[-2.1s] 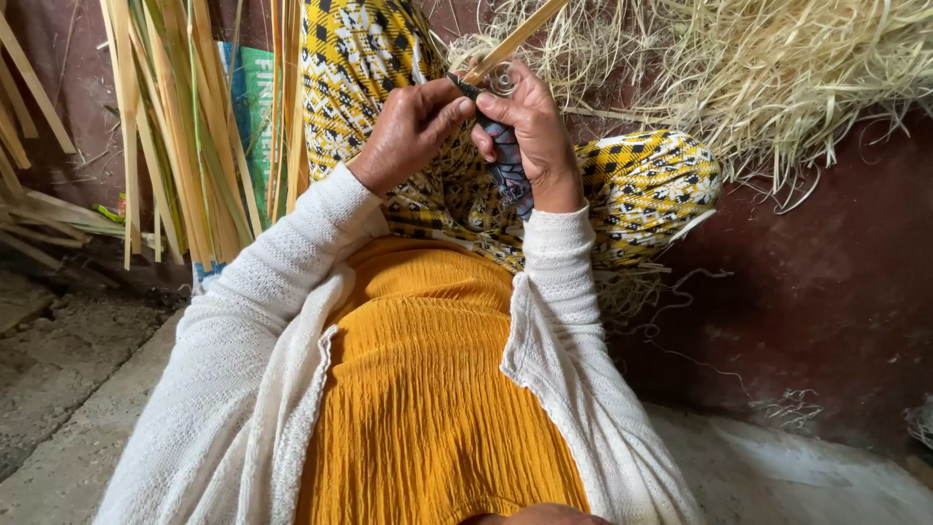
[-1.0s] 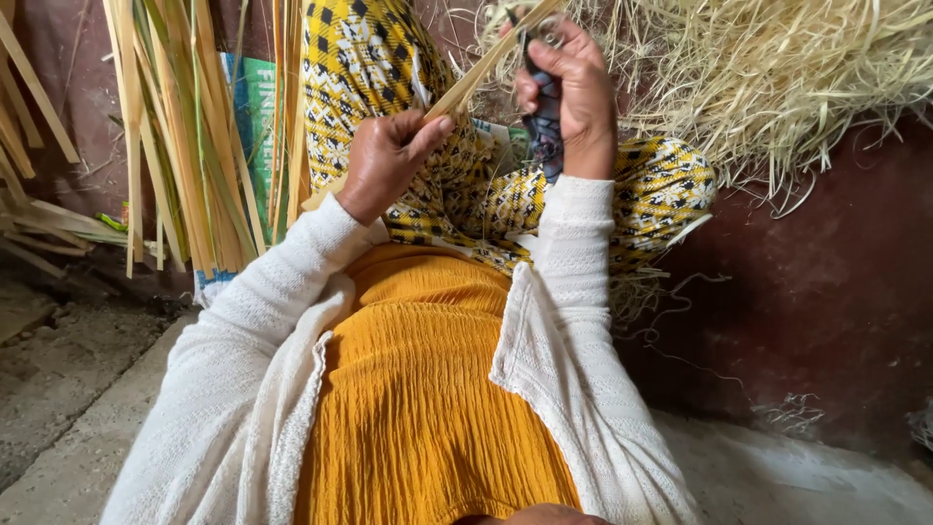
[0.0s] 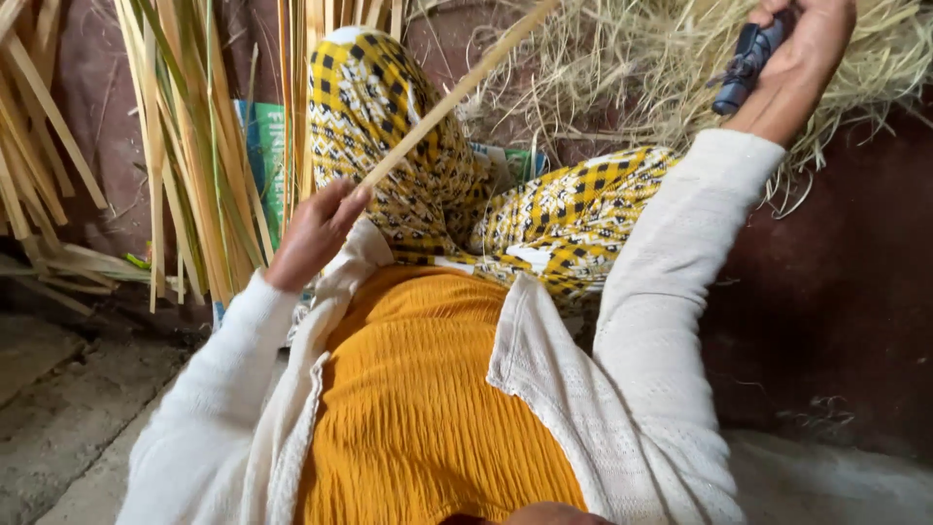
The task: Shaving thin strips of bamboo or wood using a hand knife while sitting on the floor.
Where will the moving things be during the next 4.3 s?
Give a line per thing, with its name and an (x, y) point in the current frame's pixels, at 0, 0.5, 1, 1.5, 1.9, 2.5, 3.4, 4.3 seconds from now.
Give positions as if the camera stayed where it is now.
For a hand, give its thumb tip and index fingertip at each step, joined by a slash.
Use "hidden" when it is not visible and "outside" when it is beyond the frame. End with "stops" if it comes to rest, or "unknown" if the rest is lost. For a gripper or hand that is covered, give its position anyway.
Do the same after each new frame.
knife with dark cloth-wrapped handle: (752, 55) (493, 147) (486, 149) (491, 138) (509, 120) (587, 47) (487, 164) (499, 141)
long thin bamboo strip: (445, 106) (459, 59) (465, 71) (461, 66) (453, 80) (445, 91) (470, 79) (465, 88)
left hand: (363, 187)/(373, 200) (440, 85)/(451, 95) (454, 106)/(449, 109) (451, 99)/(445, 104) (437, 122)/(433, 139) (383, 182)/(385, 188) (445, 114)/(446, 117) (431, 131)/(429, 117)
right hand: outside (483, 103)/(483, 47) (468, 103)/(464, 67) (472, 94)/(462, 70) (495, 71)/(493, 49) outside (471, 124)/(470, 81) (481, 101)/(476, 54)

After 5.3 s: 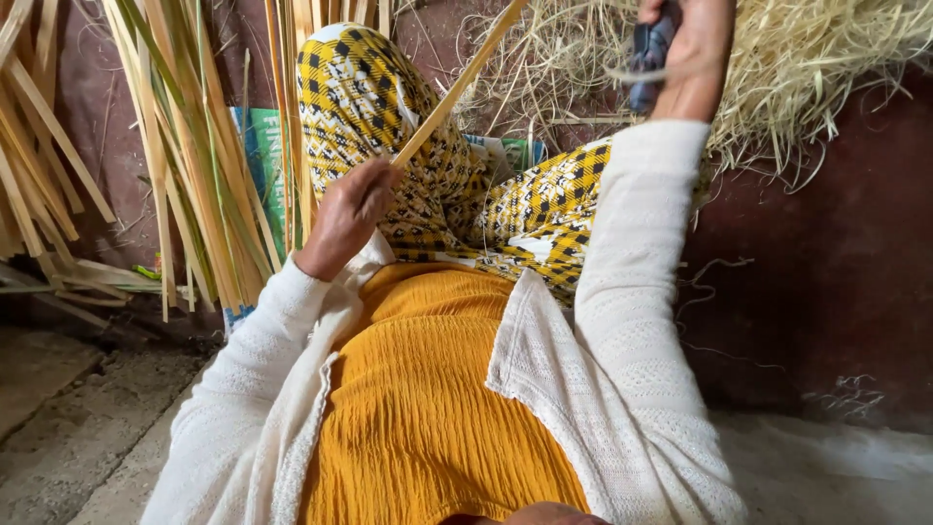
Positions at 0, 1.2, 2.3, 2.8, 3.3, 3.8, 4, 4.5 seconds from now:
knife with dark cloth-wrapped handle: hidden (485, 155) (484, 157) (539, 94) (565, 39) (626, 48) (542, 127) (501, 154)
long thin bamboo strip: (445, 105) (468, 84) (461, 85) (460, 96) (453, 82) (456, 37) (478, 24) (497, 73)
left hand: (388, 174)/(404, 174) (450, 123)/(447, 138) (443, 123)/(442, 139) (414, 161)/(423, 172) (382, 184)/(393, 191) (398, 135)/(410, 128) (434, 107)/(443, 94) (451, 120)/(451, 112)

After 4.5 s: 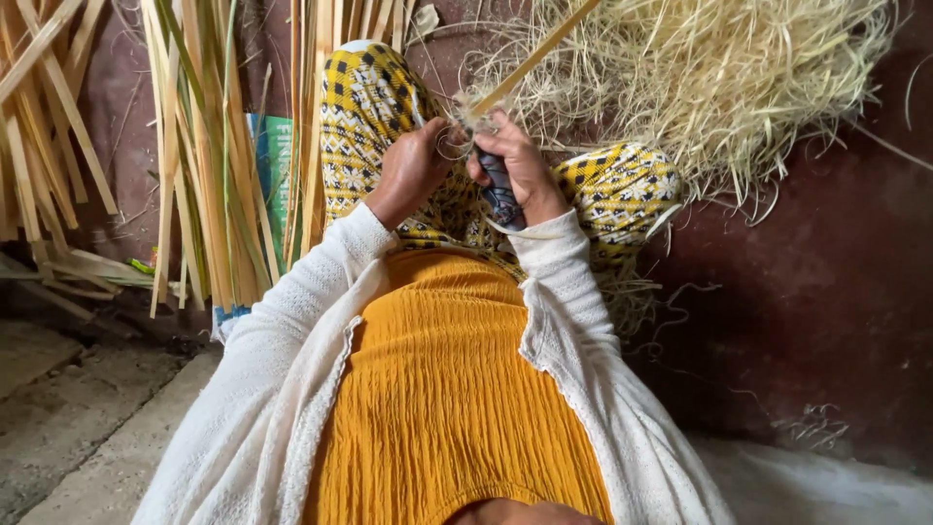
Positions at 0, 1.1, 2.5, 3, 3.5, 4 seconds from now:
knife with dark cloth-wrapped handle: (493, 171) (484, 168) (612, 87) (503, 153) (513, 133) (515, 118)
long thin bamboo strip: (493, 99) (482, 108) (453, 129) (453, 108) stops
left hand: (448, 139)/(448, 131) (428, 153)/(429, 152) (372, 201)/(374, 202) (419, 157)/(425, 153) (413, 170)/(422, 167) (403, 186)/(411, 182)
right hand: (474, 130)/(472, 110) (468, 136)/(464, 115) (611, 32)/(609, 14) (488, 116)/(475, 90) (493, 94)/(487, 67) (506, 68)/(500, 44)

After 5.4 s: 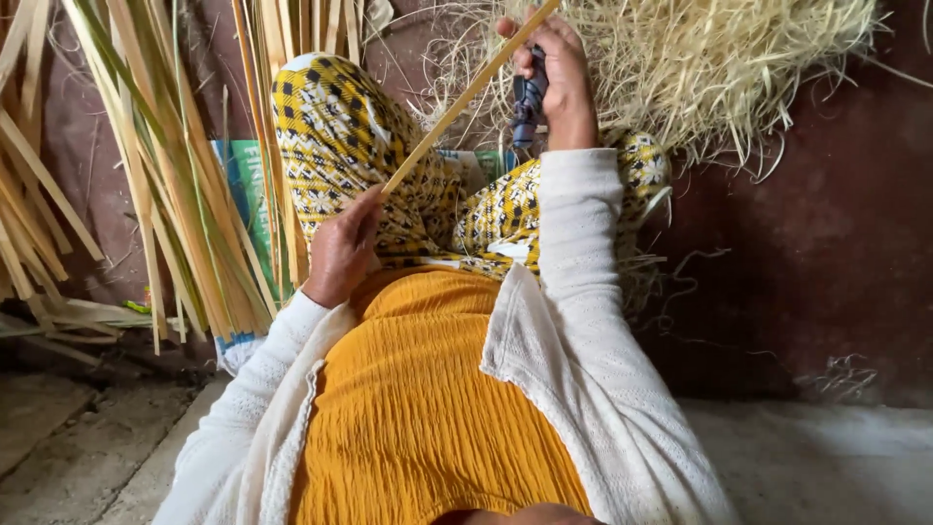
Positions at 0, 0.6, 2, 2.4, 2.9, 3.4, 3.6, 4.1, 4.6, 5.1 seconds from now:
knife with dark cloth-wrapped handle: (529, 95) (527, 77) (482, 147) (507, 119) (523, 107) (553, 74) (629, 42) (582, 59) (572, 60) (568, 62)
long thin bamboo strip: (445, 122) (426, 133) (425, 125) (422, 139) (419, 146) (412, 151) (391, 153) hidden hidden hidden
left hand: (377, 215)/(379, 186) (377, 204)/(377, 187) (394, 173)/(394, 176) (387, 198)/(391, 194) (377, 209)/(381, 205) (369, 213)/(370, 212) (340, 222)/(348, 215) (185, 205)/(190, 197) (251, 185)/(245, 175) (265, 144)/(267, 142)
right hand: (533, 17)/(528, 4) (535, 16)/(534, 4) (458, 105)/(444, 89) (487, 75)/(476, 49) (506, 56)/(497, 36) (547, 14)/(536, 4) outside outside outside outside

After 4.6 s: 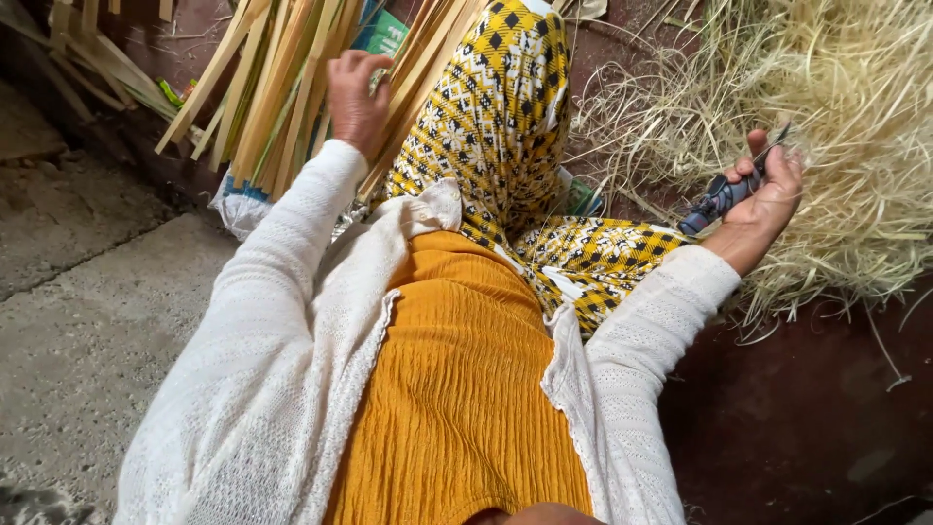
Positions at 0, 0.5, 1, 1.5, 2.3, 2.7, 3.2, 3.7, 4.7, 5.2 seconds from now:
knife with dark cloth-wrapped handle: (732, 187) (731, 187) (731, 180) (646, 211) (606, 221) (609, 224) (618, 222) (607, 223) (649, 218) (752, 213)
long thin bamboo strip: hidden hidden (430, 21) (580, 130) (648, 158) (643, 161) (635, 163) (630, 162) (626, 166) (629, 175)
left hand: (385, 77)/(390, 66) (423, 50)/(427, 51) (420, 38)/(424, 35) (509, 165)/(520, 161) (612, 174)/(613, 171) (603, 184)/(603, 183) (603, 180)/(588, 190) (599, 184)/(606, 164) (600, 183)/(563, 198) (585, 191)/(559, 205)
right hand: (784, 143)/(791, 135) (780, 138)/(787, 129) (782, 133)/(791, 113) (670, 170)/(673, 120) (627, 191)/(638, 151) (618, 193)/(639, 145) (626, 185)/(632, 154) (616, 185)/(622, 152) (659, 175)/(667, 147) (804, 167)/(818, 154)

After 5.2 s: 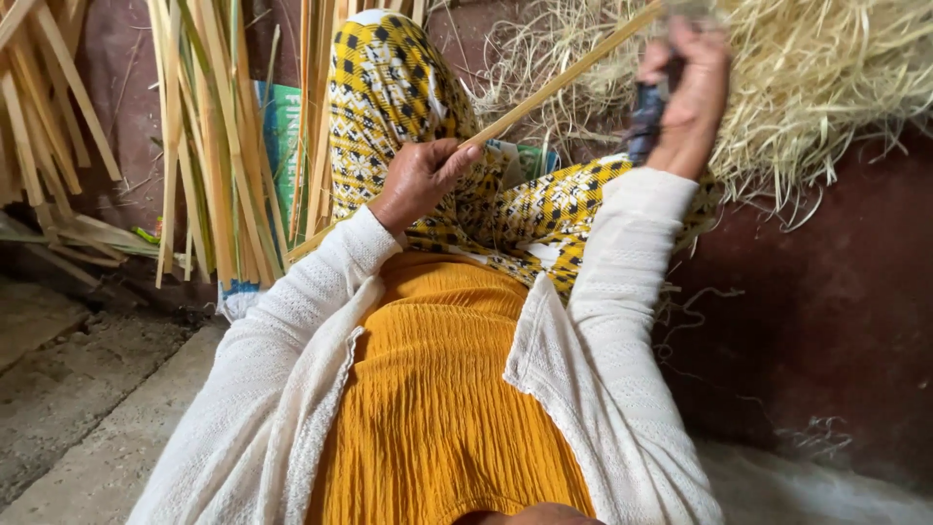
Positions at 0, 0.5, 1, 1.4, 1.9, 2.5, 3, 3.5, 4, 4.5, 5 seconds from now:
knife with dark cloth-wrapped handle: (655, 95) (531, 158) (520, 160) (542, 145) (580, 112) (674, 98) (533, 164) (510, 164) (517, 162) (525, 156) (626, 112)
long thin bamboo strip: (510, 118) (513, 80) (508, 91) (506, 100) (506, 103) (476, 109) (495, 94) (497, 106) (496, 109) (492, 109) (490, 125)
left hand: (475, 154)/(464, 176) (478, 112)/(481, 132) (489, 122)/(490, 127) (487, 122)/(475, 145) (480, 137)/(476, 153) (451, 159)/(454, 153) (476, 121)/(481, 131) (485, 127)/(485, 125) (487, 129)/(477, 145) (487, 128)/(460, 162) (466, 150)/(443, 183)
right hand: (679, 24)/(687, 4) (521, 119)/(521, 59) (508, 123)/(509, 104) (529, 106)/(527, 89) (576, 64)/(574, 35) (693, 32)/(697, 22) (523, 128)/(524, 83) (498, 128)/(504, 91) (504, 125)/(508, 107) (516, 116)/(519, 96) (642, 46)/(644, 24)

